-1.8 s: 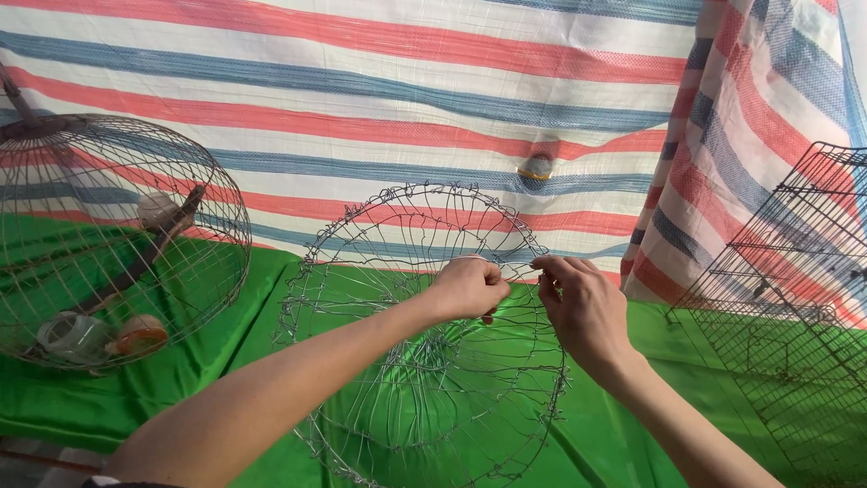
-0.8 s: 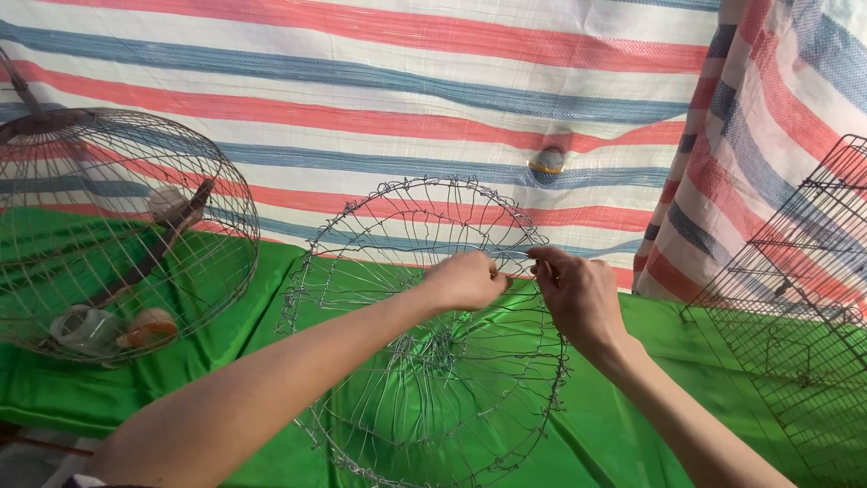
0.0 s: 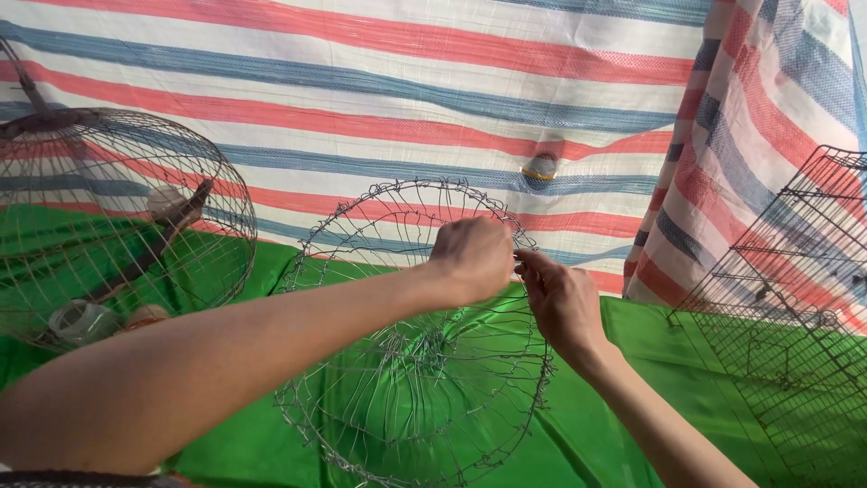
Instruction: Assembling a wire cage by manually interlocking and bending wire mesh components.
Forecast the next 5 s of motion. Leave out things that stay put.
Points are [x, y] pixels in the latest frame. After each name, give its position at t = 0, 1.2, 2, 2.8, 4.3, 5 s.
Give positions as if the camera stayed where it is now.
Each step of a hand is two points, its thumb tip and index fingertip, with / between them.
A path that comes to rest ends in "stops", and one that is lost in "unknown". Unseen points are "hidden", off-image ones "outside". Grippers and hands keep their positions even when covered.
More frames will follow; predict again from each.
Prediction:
left hand: [502, 250]/[493, 267] [510, 249]/[528, 240] [530, 275]/[523, 271] [543, 268]/[523, 274] [543, 269]/[528, 263] [539, 274]/[530, 271]
right hand: [530, 272]/[515, 259] [526, 263]/[518, 260] [542, 253]/[540, 255] [553, 245]/[542, 258] [569, 270]/[554, 262] [552, 276]/[546, 289]

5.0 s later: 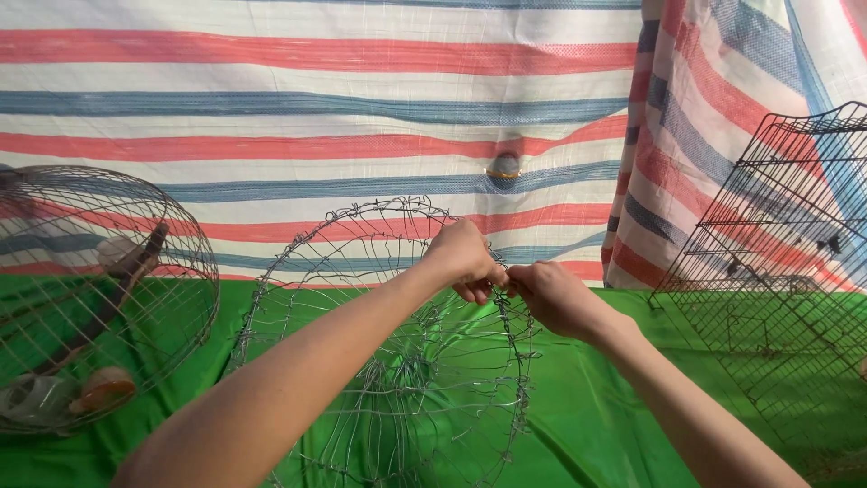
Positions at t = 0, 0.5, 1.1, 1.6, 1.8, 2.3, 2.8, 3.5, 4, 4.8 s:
left hand: [502, 284]/[492, 283] [474, 231]/[467, 233] [329, 267]/[329, 251] [314, 266]/[317, 268] [318, 274]/[312, 264] [333, 338]/[330, 300] [299, 308]/[313, 286] [301, 260]/[309, 294] [312, 272]/[288, 303] [308, 270]/[287, 304]
right hand: [517, 283]/[513, 298] [513, 273]/[511, 266] [515, 274]/[512, 268] [493, 255]/[497, 248] [494, 267]/[491, 254] [497, 263]/[497, 257] [513, 274]/[505, 268] [428, 244]/[472, 235] [444, 253]/[475, 239] [454, 255]/[482, 244]

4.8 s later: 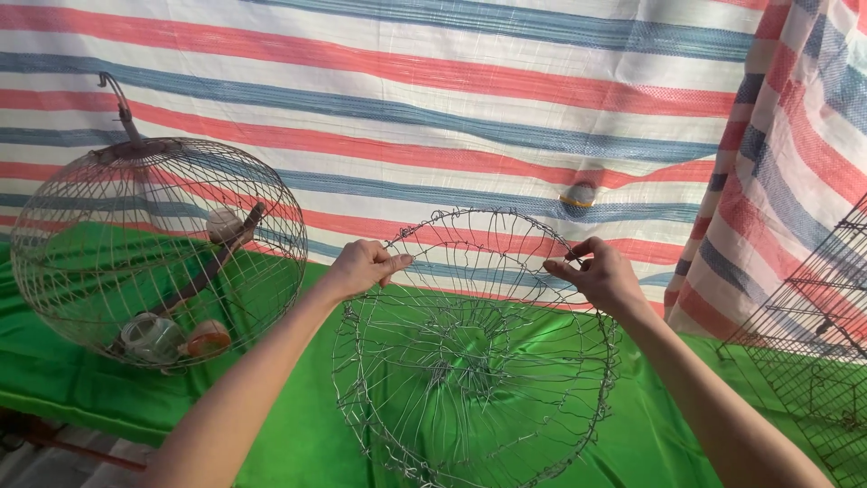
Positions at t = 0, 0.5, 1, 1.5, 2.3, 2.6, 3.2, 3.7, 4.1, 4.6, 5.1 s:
left hand: [411, 258]/[386, 286] [402, 260]/[401, 272] [404, 301]/[402, 271] [403, 291]/[404, 271] [404, 296]/[403, 270] [400, 292]/[404, 261] [399, 289]/[408, 259] [399, 298]/[405, 262] [402, 291]/[407, 269] [402, 296]/[407, 262] [403, 292]/[404, 261]
right hand: [547, 266]/[571, 260] [554, 259]/[578, 234] [558, 297]/[559, 263] [564, 279]/[560, 264] [570, 281]/[561, 263] [571, 278]/[563, 263] [572, 282]/[567, 262] [577, 297]/[569, 269] [570, 289]/[566, 267] [575, 280]/[568, 267] [612, 257]/[592, 244]

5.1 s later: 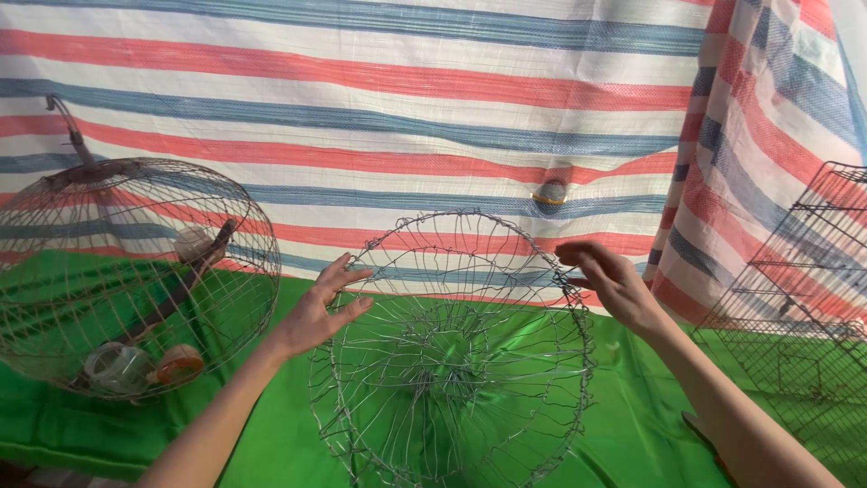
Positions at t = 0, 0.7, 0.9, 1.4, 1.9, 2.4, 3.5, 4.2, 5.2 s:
left hand: [374, 304]/[375, 272] [357, 276]/[329, 239] [414, 314]/[415, 313] [502, 334]/[484, 342] [490, 325]/[484, 332] [499, 327]/[491, 344] [548, 326]/[516, 337] [528, 331]/[513, 340] [521, 334]/[517, 346]
right hand: [579, 255]/[560, 243] [559, 275]/[554, 281] [549, 286]/[548, 293] [555, 305]/[537, 321] [549, 316]/[544, 329] [548, 320]/[549, 332] [551, 331]/[546, 345] [541, 339]/[543, 351] [547, 355]/[546, 363]

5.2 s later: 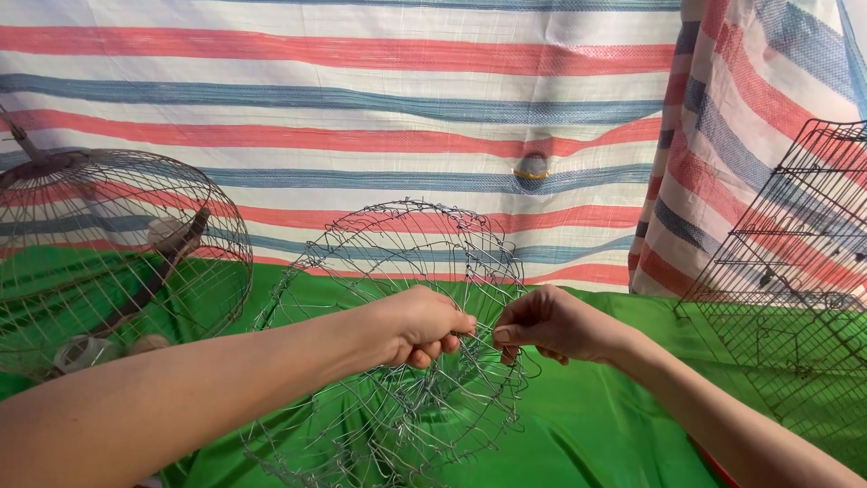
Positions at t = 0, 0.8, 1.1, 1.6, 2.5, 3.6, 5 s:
right hand: [495, 338]/[494, 346] [511, 336]/[497, 337] [515, 333]/[506, 333] [519, 328]/[513, 327] [509, 323]/[519, 332] [502, 318]/[511, 337] [492, 325]/[502, 359]

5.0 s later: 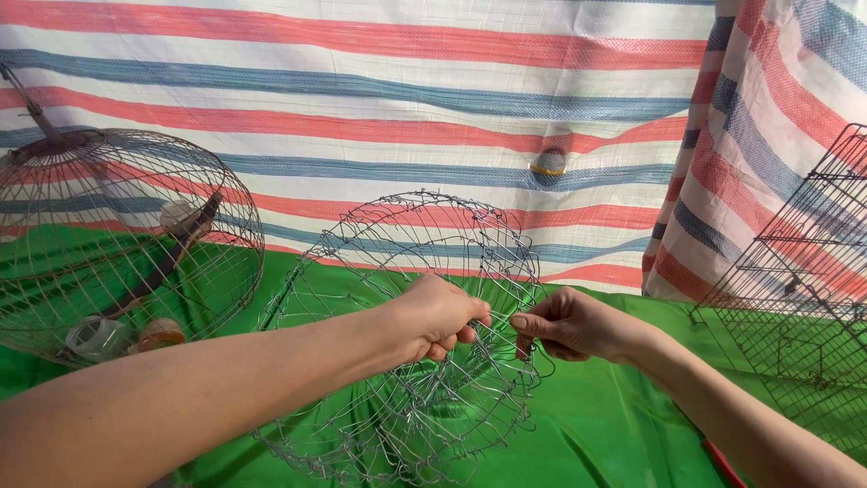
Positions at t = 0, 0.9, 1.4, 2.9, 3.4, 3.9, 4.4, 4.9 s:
unfinished silver wire cage: [404, 336] [403, 338] [401, 340] [407, 339] [412, 334] [429, 336] [441, 337] [451, 329]
left hand: [481, 308]/[482, 320] [484, 310]/[488, 324] [478, 316]/[481, 326] [469, 288]/[468, 294] [311, 242]/[301, 234] [312, 286]/[310, 264] [314, 255]/[308, 275] [348, 254]/[351, 255]
right hand: [511, 321]/[520, 357] [513, 339]/[540, 343] [524, 340]/[533, 341] [541, 335]/[523, 340] [538, 326]/[540, 348] [568, 328]/[561, 342] [585, 297]/[573, 303] [603, 311]/[583, 295]

